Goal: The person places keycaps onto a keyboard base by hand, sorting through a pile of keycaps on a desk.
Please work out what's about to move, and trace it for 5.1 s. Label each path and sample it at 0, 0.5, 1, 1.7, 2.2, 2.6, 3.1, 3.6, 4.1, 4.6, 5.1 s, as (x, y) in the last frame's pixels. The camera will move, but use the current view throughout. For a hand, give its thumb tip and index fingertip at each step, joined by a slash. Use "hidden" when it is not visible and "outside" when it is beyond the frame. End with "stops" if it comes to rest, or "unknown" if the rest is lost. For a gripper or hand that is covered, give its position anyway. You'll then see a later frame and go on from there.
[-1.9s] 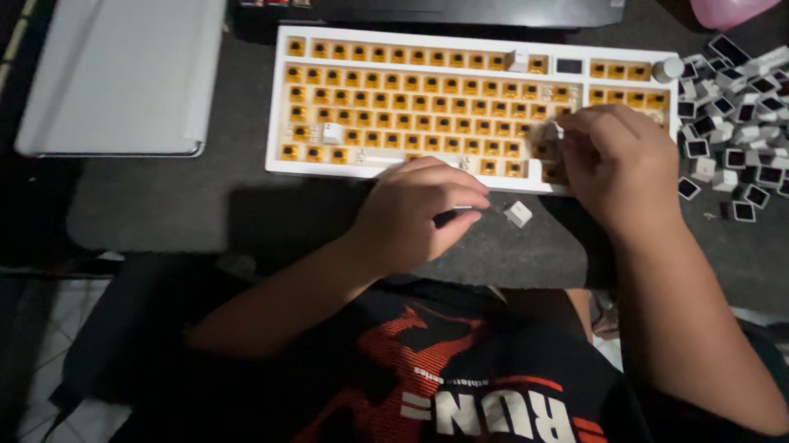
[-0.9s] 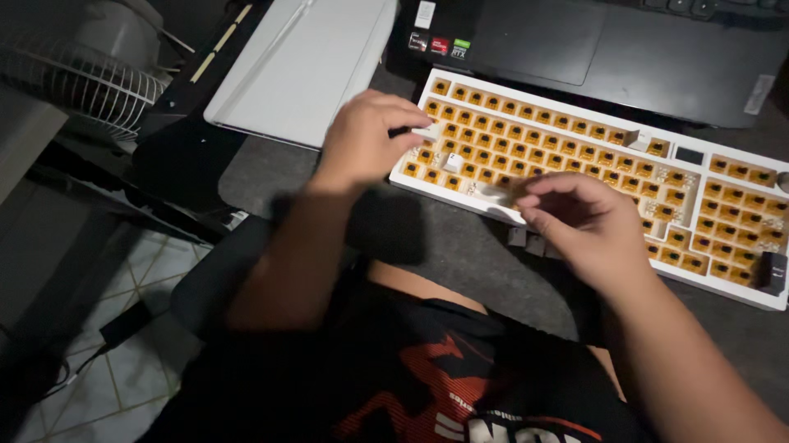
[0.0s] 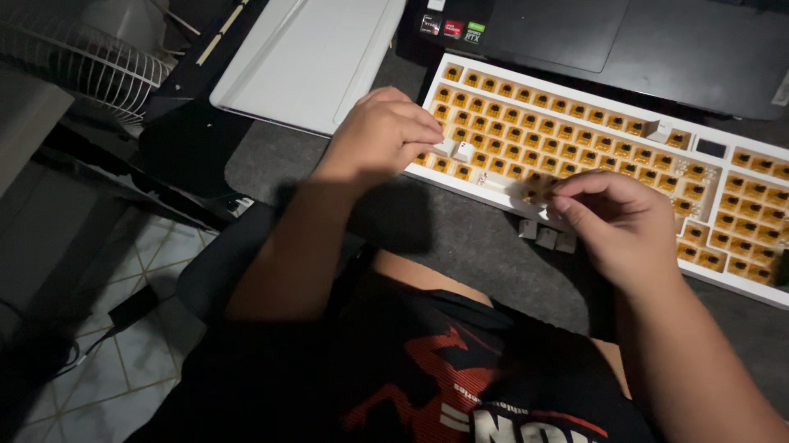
wide white Caps Lock keycap: (441, 146) (436, 144) (443, 112) (444, 110) (443, 105) (449, 114) (435, 129) (438, 135) hidden hidden hidden
left hand: (434, 147)/(439, 135) (426, 143)/(433, 133) (437, 115)/(442, 101) (439, 111)/(444, 100) (430, 110)/(441, 98) (438, 116)/(450, 102) (432, 137)/(437, 119) (433, 131)/(436, 125) (432, 124)/(428, 110) (439, 127)/(430, 120) (468, 137)/(470, 127)
right hand: (560, 202)/(561, 193) (563, 203)/(564, 196) (558, 205)/(557, 196) (559, 204)/(559, 195) (563, 213)/(559, 203) (561, 213)/(557, 205) (560, 212)/(557, 202) (559, 209)/(558, 200) (594, 212)/(598, 205) outside outside

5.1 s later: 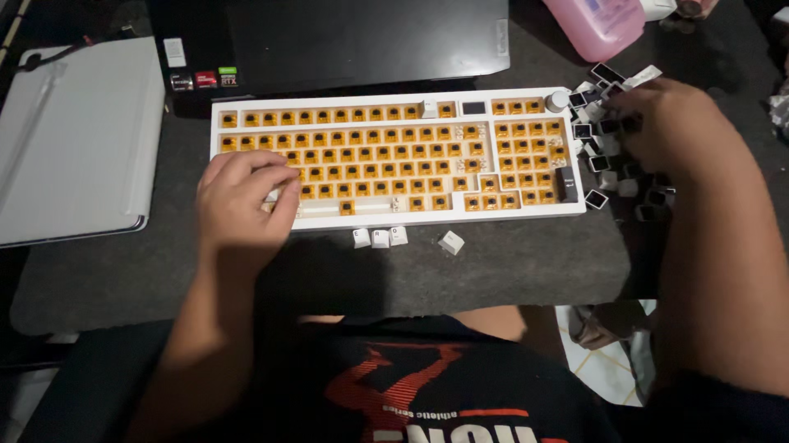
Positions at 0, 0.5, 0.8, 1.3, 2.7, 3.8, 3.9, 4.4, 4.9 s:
small white keycap: hidden hidden hidden hidden (507, 227) (479, 233) (480, 232) (474, 229) (474, 229)
left hand: (293, 182)/(291, 173) (292, 182)/(292, 176) (326, 181)/(324, 172) (472, 248)/(477, 225) (428, 253)/(427, 234) (413, 258)/(410, 244) (416, 252)/(411, 232) (477, 252)/(474, 237) (468, 225)/(474, 220)
right hand: (632, 136)/(611, 102) (643, 129)/(652, 99) (579, 190)/(573, 147) (490, 250)/(480, 209) (514, 239)/(518, 211) (490, 250)/(492, 218) (484, 255)/(485, 220) (521, 235)/(522, 209) (488, 224)/(488, 206)

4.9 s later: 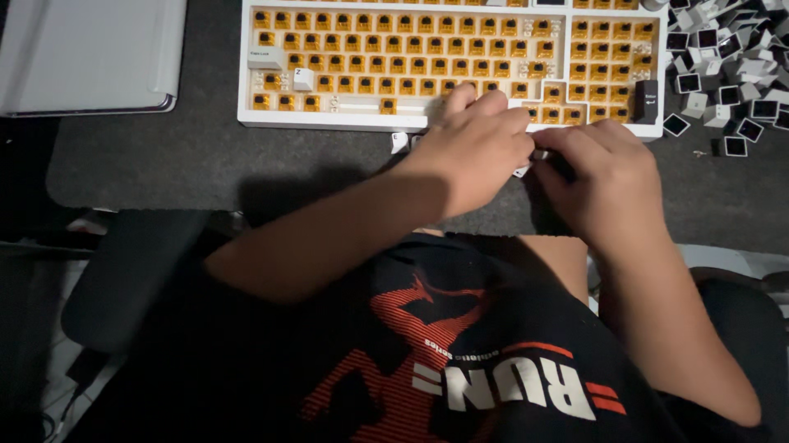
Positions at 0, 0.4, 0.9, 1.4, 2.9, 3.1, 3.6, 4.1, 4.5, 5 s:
small white keycap: hidden hidden hidden (482, 170) (451, 171) stops
small white keycap: (541, 155) (542, 158) (544, 162) (535, 165) (587, 167) stops
left hand: (515, 161)/(522, 156) (516, 149)/(534, 148) (516, 157)/(539, 138) (475, 186)/(482, 162) (337, 137)/(334, 99) (401, 130)/(402, 94) (532, 146)/(543, 124) (702, 52)/(725, 58) (666, 82)/(695, 73) (708, 95)/(717, 99)
right hand: (539, 162)/(544, 139) (553, 164)/(558, 151) (547, 182)/(561, 148) (535, 187)/(546, 154) (681, 83)/(688, 57) (726, 103)/(739, 77) (728, 93)/(723, 79) (680, 114)/(692, 97) (709, 95)/(723, 77) (752, 146)/(762, 131)

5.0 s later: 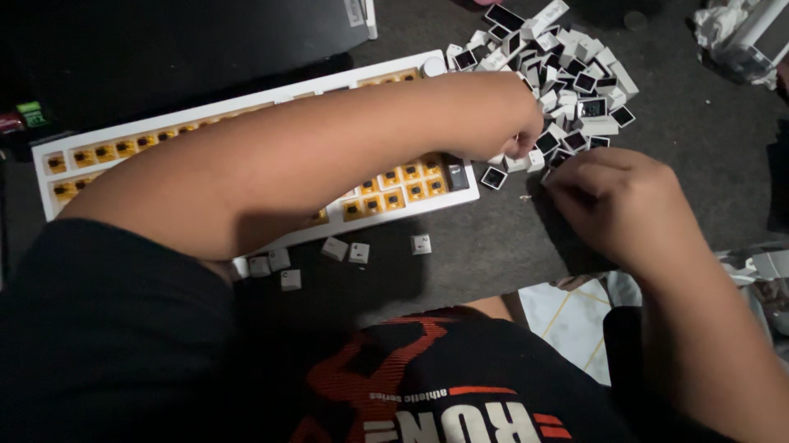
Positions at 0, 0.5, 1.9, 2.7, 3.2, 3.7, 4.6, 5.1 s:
left hand: (510, 150)/(519, 152) (509, 190)/(526, 163) (524, 142)/(532, 127) (553, 156)/(558, 154) (541, 142)/(552, 141) (548, 118)/(568, 111) (566, 143)/(571, 138) (597, 95)/(604, 92)
right hand: (554, 193)/(555, 180) (557, 189)/(560, 170) (589, 149)/(597, 138) (600, 147)/(604, 132) (567, 160)/(567, 141) (603, 144)/(614, 131) (615, 124)/(631, 100) (659, 136)/(675, 120)

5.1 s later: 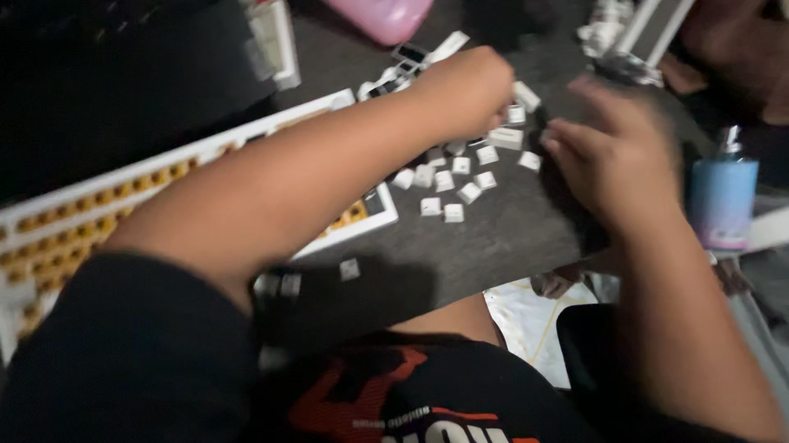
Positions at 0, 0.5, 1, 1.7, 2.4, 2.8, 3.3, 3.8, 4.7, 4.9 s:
left hand: (495, 113)/(501, 109) (467, 115)/(489, 111) (486, 107)/(495, 102) (521, 127)/(526, 108) (516, 86)/(527, 91) (473, 107)/(486, 107) (466, 105)/(479, 94) (475, 88)/(495, 83) (494, 92)/(505, 92) (497, 84)/(503, 79)
right hand: (553, 145)/(562, 129) (536, 120)/(534, 111) (518, 118)/(518, 100) (579, 123)/(581, 119) (548, 131)/(547, 118) (541, 127)/(545, 104) (506, 104)/(502, 77) (551, 100)/(539, 89) (518, 115)/(524, 100) (531, 108)/(536, 94)

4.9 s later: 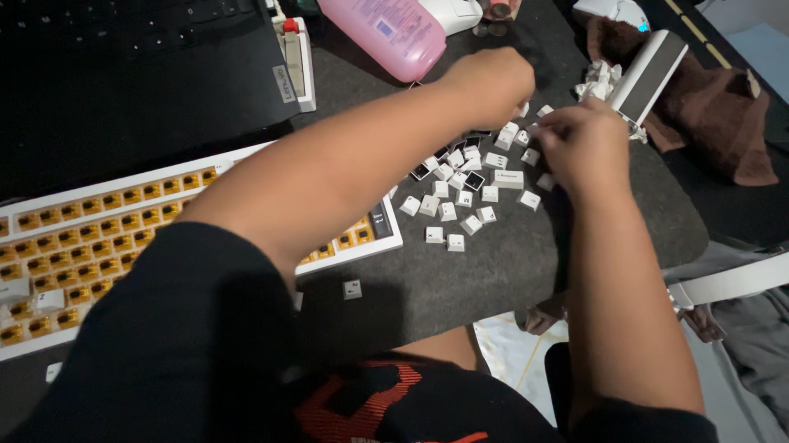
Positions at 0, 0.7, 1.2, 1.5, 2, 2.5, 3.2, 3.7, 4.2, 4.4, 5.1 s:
white keycap with black underside: hidden hidden hidden hidden (591, 101) (634, 117) (633, 151) (599, 131) (616, 132) (616, 135) (611, 137)
left hand: (511, 109)/(516, 105) (487, 123)/(492, 116) (480, 100)/(510, 105) (494, 136)/(517, 130) (584, 103)/(584, 92) (489, 143)/(512, 133) (492, 113)/(509, 107) (470, 118)/(501, 115) (474, 148)/(497, 128) (482, 142)/(485, 125) (462, 130)/(486, 125)
right hand: (540, 133)/(546, 121) (509, 149)/(500, 138) (555, 120)/(562, 105) (543, 136)/(546, 119) (650, 94)/(619, 96) (671, 95)/(664, 107) (675, 118)/(658, 123) (650, 108)/(626, 111) (643, 103)/(630, 118) (642, 104)/(634, 116) (633, 106)/(624, 126)

